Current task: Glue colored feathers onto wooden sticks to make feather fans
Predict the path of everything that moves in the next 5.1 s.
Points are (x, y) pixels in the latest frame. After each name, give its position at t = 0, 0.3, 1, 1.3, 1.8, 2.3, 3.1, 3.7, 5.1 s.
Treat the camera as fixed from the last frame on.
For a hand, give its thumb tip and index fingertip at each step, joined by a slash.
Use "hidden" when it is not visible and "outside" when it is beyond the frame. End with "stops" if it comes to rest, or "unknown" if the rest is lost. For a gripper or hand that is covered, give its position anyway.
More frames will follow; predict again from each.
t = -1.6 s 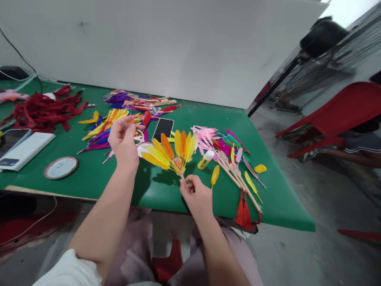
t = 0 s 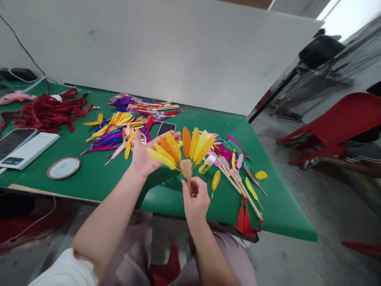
yellow and orange feather fan: (185, 160) (183, 160) (178, 162) (172, 171) (173, 176) stops
golden yellow feather: (216, 181) (216, 181) (216, 181) (216, 181) (216, 181) (216, 181) (210, 176) (216, 176) (214, 180)
left hand: (148, 130)/(172, 134) (145, 129)/(171, 132) (133, 126)/(148, 125) (141, 128)/(147, 126) (167, 147)/(169, 140) (175, 156)/(178, 149) (166, 153)/(169, 147) (164, 151)/(168, 146) (148, 134)/(147, 126)
right hand: (185, 182)/(189, 180) (184, 181)/(187, 178) (180, 182)/(175, 184) (179, 188)/(175, 192) (183, 188)/(178, 179) (180, 186)/(174, 177) (211, 184)/(214, 184) (218, 181)/(218, 183) (248, 189)/(248, 190)

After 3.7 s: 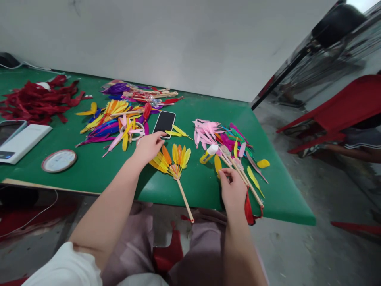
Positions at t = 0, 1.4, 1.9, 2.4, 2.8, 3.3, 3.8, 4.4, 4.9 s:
small lemon yellow feather: (173, 133) (173, 133) (173, 133) (173, 133) (173, 133) (173, 133) (173, 131) (163, 122) (155, 137)
left hand: (164, 142)/(167, 136) (145, 124)/(144, 114) (145, 124)/(144, 115) (146, 124)/(147, 116) (148, 127)/(150, 120) (148, 128)/(150, 122) (146, 129)/(148, 123) (150, 126)/(153, 125) (153, 128)/(156, 126)
right hand: (220, 170)/(220, 172) (251, 178)/(250, 179) (220, 163)/(219, 160) (183, 138)/(182, 127) (183, 138)/(185, 136) (182, 134)/(185, 131) (174, 136)/(176, 137) (165, 133)/(166, 125) (163, 149)/(167, 146)

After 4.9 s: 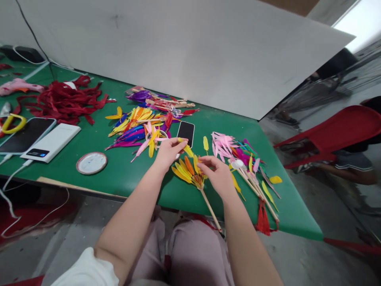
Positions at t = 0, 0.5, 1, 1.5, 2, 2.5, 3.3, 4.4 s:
small lemon yellow feather: (188, 150) (192, 157) (193, 163) stops
left hand: (188, 142)/(189, 141) (194, 148)/(193, 148) (195, 157)/(195, 149) (194, 158)/(195, 151) (190, 150)/(190, 145) (194, 158)/(196, 150) (194, 159)/(196, 151) (192, 153)/(194, 148)
right hand: (197, 163)/(198, 159) (212, 173)/(209, 174) (210, 183)/(205, 179) (207, 184)/(200, 179) (206, 185)/(199, 180) (204, 186)/(198, 180) (200, 188)/(200, 180) (205, 186)/(201, 181)

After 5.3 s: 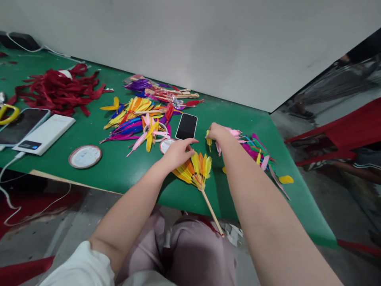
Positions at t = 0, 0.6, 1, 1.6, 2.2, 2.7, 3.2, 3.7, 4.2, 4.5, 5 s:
small lemon yellow feather: (195, 162) hidden hidden (176, 157) (167, 153) stops
small lemon yellow feather: (209, 138) (207, 133) (204, 176) (213, 198) (204, 158) (199, 158) (198, 160) (202, 160) stops
left hand: (194, 151)/(198, 143) (200, 148)/(205, 140) (201, 148)/(206, 140) (179, 145)/(182, 140) (207, 154)/(206, 151) (199, 148)/(200, 147) (200, 150)/(200, 149) (202, 149)/(203, 146) (206, 149)/(207, 142) (206, 152)/(207, 144) (207, 151)/(208, 145)
right hand: (207, 139)/(210, 131) (209, 135)/(209, 125) (207, 178)/(202, 179) (218, 202)/(213, 203) (203, 159)/(207, 143) (220, 184)/(217, 178) (212, 186)/(210, 180) (208, 187)/(206, 178) (211, 187)/(209, 179) stops

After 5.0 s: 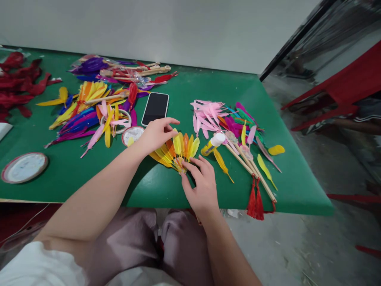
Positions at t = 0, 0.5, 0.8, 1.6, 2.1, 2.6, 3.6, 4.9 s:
small lemon yellow feather: (177, 145) (176, 144) (177, 144) (175, 149) (176, 149) (176, 150) (175, 141) (176, 118)
left hand: (177, 132)/(180, 125) (176, 131)/(179, 125) (176, 132)/(179, 127) (178, 138)/(178, 136) (177, 138)/(178, 131) (178, 137)/(179, 133) (174, 128)/(176, 117) (161, 121)/(160, 106)
right hand: (185, 173)/(182, 163) (185, 173)/(182, 163) (185, 172)/(183, 162) (182, 173)/(182, 163) (184, 178)/(186, 166) (183, 178)/(184, 166) (183, 178)/(184, 166) (192, 203)/(190, 192)

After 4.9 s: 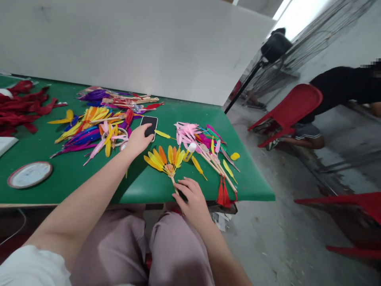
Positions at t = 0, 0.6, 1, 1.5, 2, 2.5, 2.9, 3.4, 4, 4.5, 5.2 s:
small lemon yellow feather: hidden (141, 162) (140, 160) (133, 163) hidden hidden hidden hidden hidden hidden hidden
long yellow-green feather: (228, 168) (227, 168) (233, 162) (173, 151) (164, 149) (166, 152) stops
left hand: (153, 135)/(152, 125) (132, 173)/(139, 167) (135, 165)/(140, 160) (173, 149)/(171, 131) (165, 143)/(164, 131) (167, 146)/(167, 136) (167, 146)/(168, 139) (168, 145)/(169, 137) (167, 145)/(170, 138) (167, 146)/(170, 139) (164, 139)/(167, 136)
right hand: (176, 193)/(174, 185) (232, 171)/(232, 165) (231, 163)/(234, 153) (177, 159)/(181, 152) (179, 165)/(176, 162) (176, 167)/(171, 164) (174, 168)/(168, 165) (174, 169)/(168, 165) stops

